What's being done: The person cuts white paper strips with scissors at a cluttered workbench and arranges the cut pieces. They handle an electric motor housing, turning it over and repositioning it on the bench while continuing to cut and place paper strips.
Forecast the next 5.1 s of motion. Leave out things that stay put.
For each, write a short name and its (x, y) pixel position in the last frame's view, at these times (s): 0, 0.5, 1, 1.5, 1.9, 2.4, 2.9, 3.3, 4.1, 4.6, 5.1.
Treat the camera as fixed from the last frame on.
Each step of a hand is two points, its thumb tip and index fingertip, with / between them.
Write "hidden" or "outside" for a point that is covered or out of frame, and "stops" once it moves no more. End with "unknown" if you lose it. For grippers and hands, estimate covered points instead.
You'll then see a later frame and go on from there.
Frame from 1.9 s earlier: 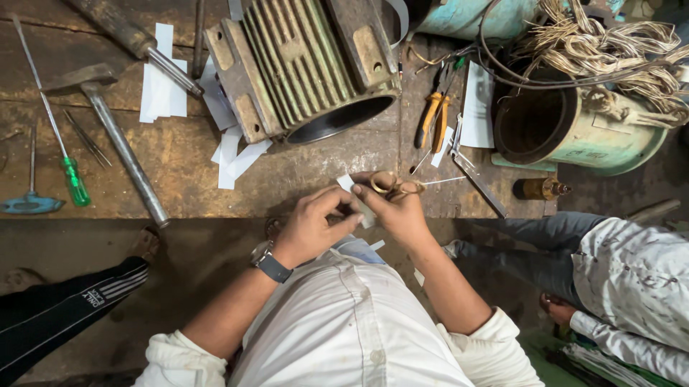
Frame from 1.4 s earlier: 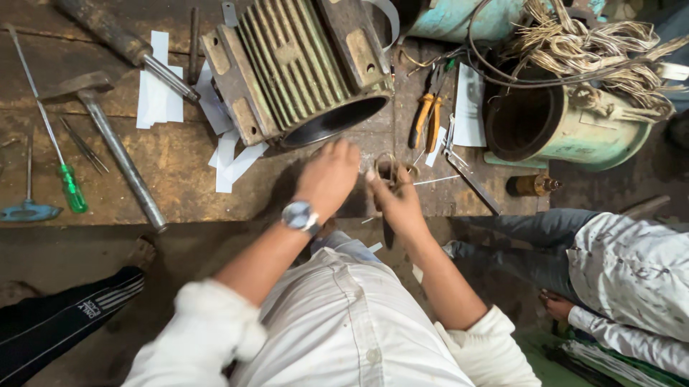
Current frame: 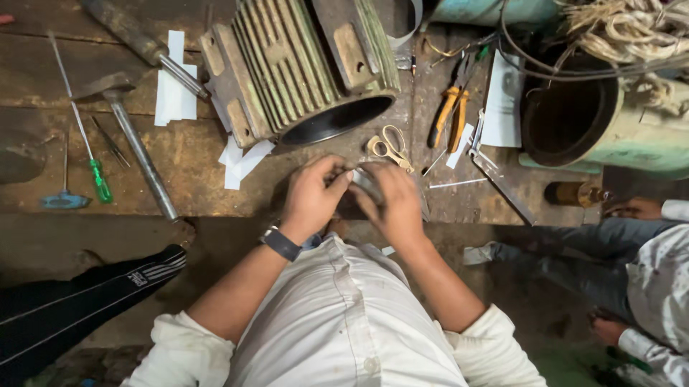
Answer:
white paper strip: (358, 180) (327, 152) hidden hidden hidden (329, 130) hidden hidden hidden hidden hidden
white paper strip: (254, 157) (254, 157) (254, 157) (254, 157) (254, 157) (254, 157) (254, 157) (254, 157) (249, 154) (280, 181) (326, 220)
left hand: (344, 176)/(344, 168) (300, 176)/(301, 164) (246, 191)/(250, 182) (248, 193)/(252, 184) (246, 191)/(250, 184) (245, 190)/(248, 184) (242, 192)/(246, 187) (242, 196)/(246, 190) (255, 182)/(244, 162) (281, 220)/(275, 212) (323, 205)/(319, 198)
right hand: (362, 190)/(370, 166) (325, 163)/(332, 143) (327, 133)/(334, 118) (325, 133)/(343, 117) (323, 135)/(335, 128) (322, 137)/(334, 133) (319, 132)/(331, 121) (323, 131)/(333, 124) (323, 180)/(321, 172) (321, 197)/(319, 182) (342, 212)/(340, 201)

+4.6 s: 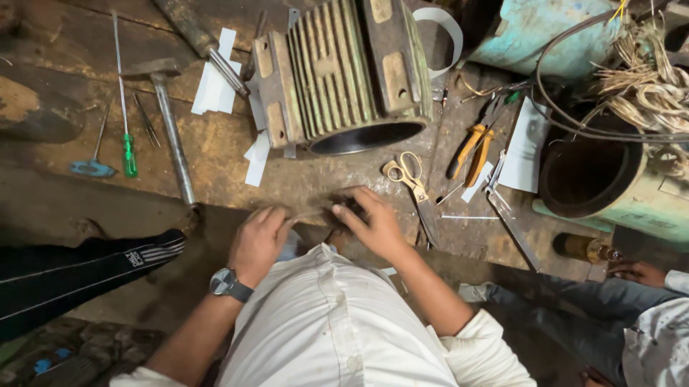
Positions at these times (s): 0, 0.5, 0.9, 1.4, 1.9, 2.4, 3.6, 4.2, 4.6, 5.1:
brass-handled scissors: (419, 192) (419, 192) (419, 192) (419, 192) (419, 192) (419, 192) (422, 191) (395, 211) (399, 227) (408, 224)
white paper strip: (306, 188) (344, 229) (343, 249) (337, 262) (315, 248) (306, 261) (347, 177) (353, 182) (358, 179) (383, 201)
left hand: (293, 225)/(289, 216) (342, 219)/(338, 210) (351, 228)/(352, 219) (342, 244)/(340, 236) (316, 257)/(312, 230) (311, 244)/(311, 237) (369, 203)/(370, 197) (362, 219)/(369, 202) (361, 222)/(375, 215) (373, 197)/(370, 190)
right hand: (337, 209)/(338, 195) (359, 228)/(358, 217) (361, 229)/(370, 228) (354, 250)/(357, 243) (342, 249)/(346, 237) (323, 263)/(327, 251) (404, 184)/(419, 169) (385, 193)/(385, 180) (381, 197)/(381, 195) (380, 205)/(386, 198)

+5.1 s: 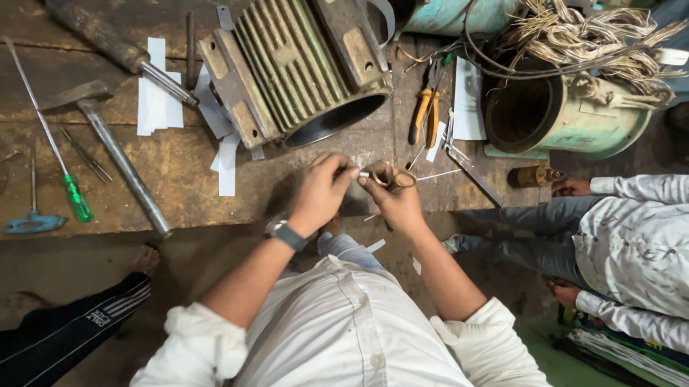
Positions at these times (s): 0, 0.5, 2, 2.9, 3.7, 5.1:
brass-handled scissors: (389, 191) (372, 178) (388, 166) stops
white paper strip: (363, 175) (324, 171) (335, 165) (332, 137) hidden hidden
left hand: (354, 173)/(348, 168) (341, 203)/(343, 184) (318, 166)/(315, 159) (235, 202)/(237, 194) (238, 212)/(240, 206) (229, 211)/(232, 206)
right hand: (360, 180)/(363, 173) (352, 169)/(361, 161) (336, 172)/(341, 151) (327, 130)/(338, 122) (329, 129)/(344, 115) (319, 135)/(330, 121)

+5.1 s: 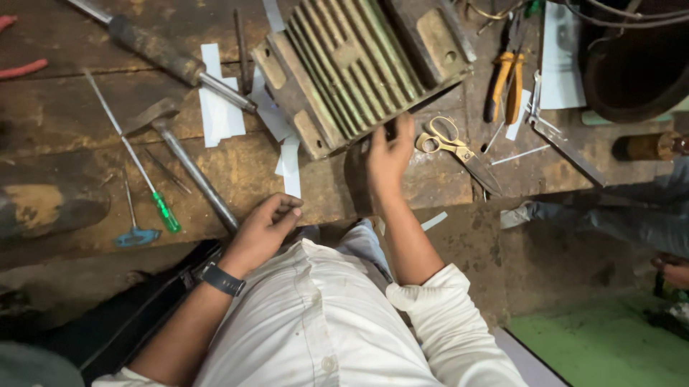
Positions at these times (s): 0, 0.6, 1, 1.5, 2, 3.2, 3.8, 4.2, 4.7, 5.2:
white paper strip: (291, 171) (291, 171) (291, 171) (289, 167) (379, 210) (272, 180) (294, 196) (304, 189) (349, 204) (336, 205)
white paper strip: (280, 166) (280, 166) (280, 166) (280, 166) (280, 166) (280, 166) (277, 173) (264, 197) (244, 192) (244, 192)
left hand: (299, 214)/(300, 206) (297, 206)/(298, 199) (320, 204)/(318, 197) (311, 192)/(286, 173) (363, 222)/(358, 215) (297, 193)/(275, 171) (299, 222)/(281, 192) (290, 224)/(255, 194) (334, 208)/(332, 195) (326, 206)/(327, 197)
right hand: (383, 124)/(395, 107) (377, 130)/(382, 102) (369, 130)/(375, 99) (425, 170)/(415, 162) (414, 204)/(408, 189) (415, 210)/(415, 193) (336, 214)/(330, 193) (320, 223)/(312, 196) (362, 196)/(360, 188) (348, 218)/(345, 205)

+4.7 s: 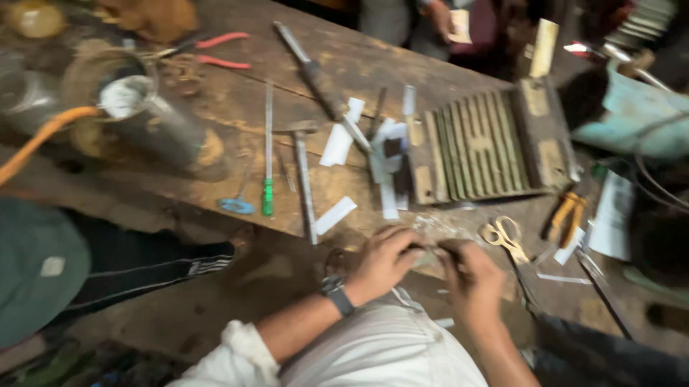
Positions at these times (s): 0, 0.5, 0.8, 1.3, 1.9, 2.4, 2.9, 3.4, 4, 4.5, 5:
white paper strip: (427, 256) (424, 250) (437, 246) (443, 286) (487, 297) (497, 278) (514, 283) (503, 304) (499, 317) (504, 287) (451, 235)
left hand: (419, 253)/(421, 241) (419, 247)/(423, 240) (424, 249)/(426, 239) (450, 259)/(442, 251) (490, 273)/(482, 261) (502, 291)/(501, 262) (507, 286)/(506, 278) (516, 285)/(515, 274) (510, 293)/(504, 286) (511, 285)/(507, 277) (462, 265)/(464, 259)
right hand: (440, 254)/(442, 247) (434, 263)/(437, 251) (444, 250)/(448, 248) (463, 262)/(466, 253) (496, 270)/(497, 261) (506, 275)/(506, 265) (524, 288)/(523, 279) (520, 279)/(527, 274) (515, 303)/(520, 296) (505, 292)/(511, 290) (507, 254)/(524, 236)

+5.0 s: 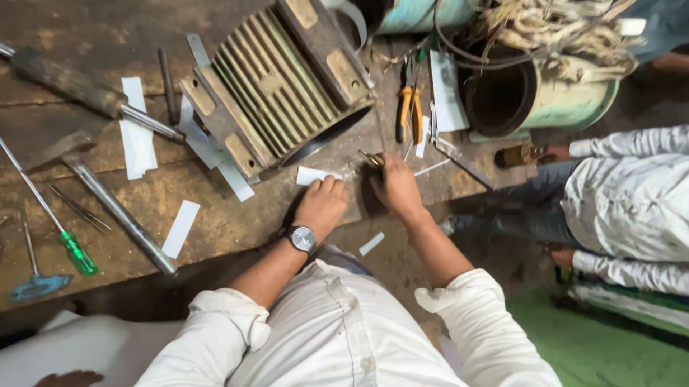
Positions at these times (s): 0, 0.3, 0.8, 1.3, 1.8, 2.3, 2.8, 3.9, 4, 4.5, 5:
brass-handled scissors: (384, 169) (367, 197) (368, 194) (371, 209) (386, 203) (367, 195) (374, 185) (389, 171) stops
white paper strip: (318, 176) (320, 178) (321, 178) (339, 183) (354, 196) (327, 175) (328, 173) (332, 182) (325, 179) (331, 138) (329, 140)
left hand: (340, 199)/(340, 192) (337, 207)/(338, 192) (337, 213)/(337, 191) (346, 216)/(356, 206) (351, 177)/(348, 173) (341, 213)/(343, 192) (340, 211)/(344, 187) (320, 178)/(316, 171) (313, 181)/(308, 172) (272, 210)/(269, 201) (252, 215)/(252, 205)
right hand: (369, 170)/(375, 147) (353, 190)/(353, 176) (355, 189)/(351, 175) (354, 186)/(351, 193) (367, 182)/(368, 177) (355, 182)/(357, 173) (353, 182)/(353, 173) (335, 196)/(334, 168) (331, 190)/(331, 164) (321, 137)/(329, 124) (324, 148)/(332, 137)

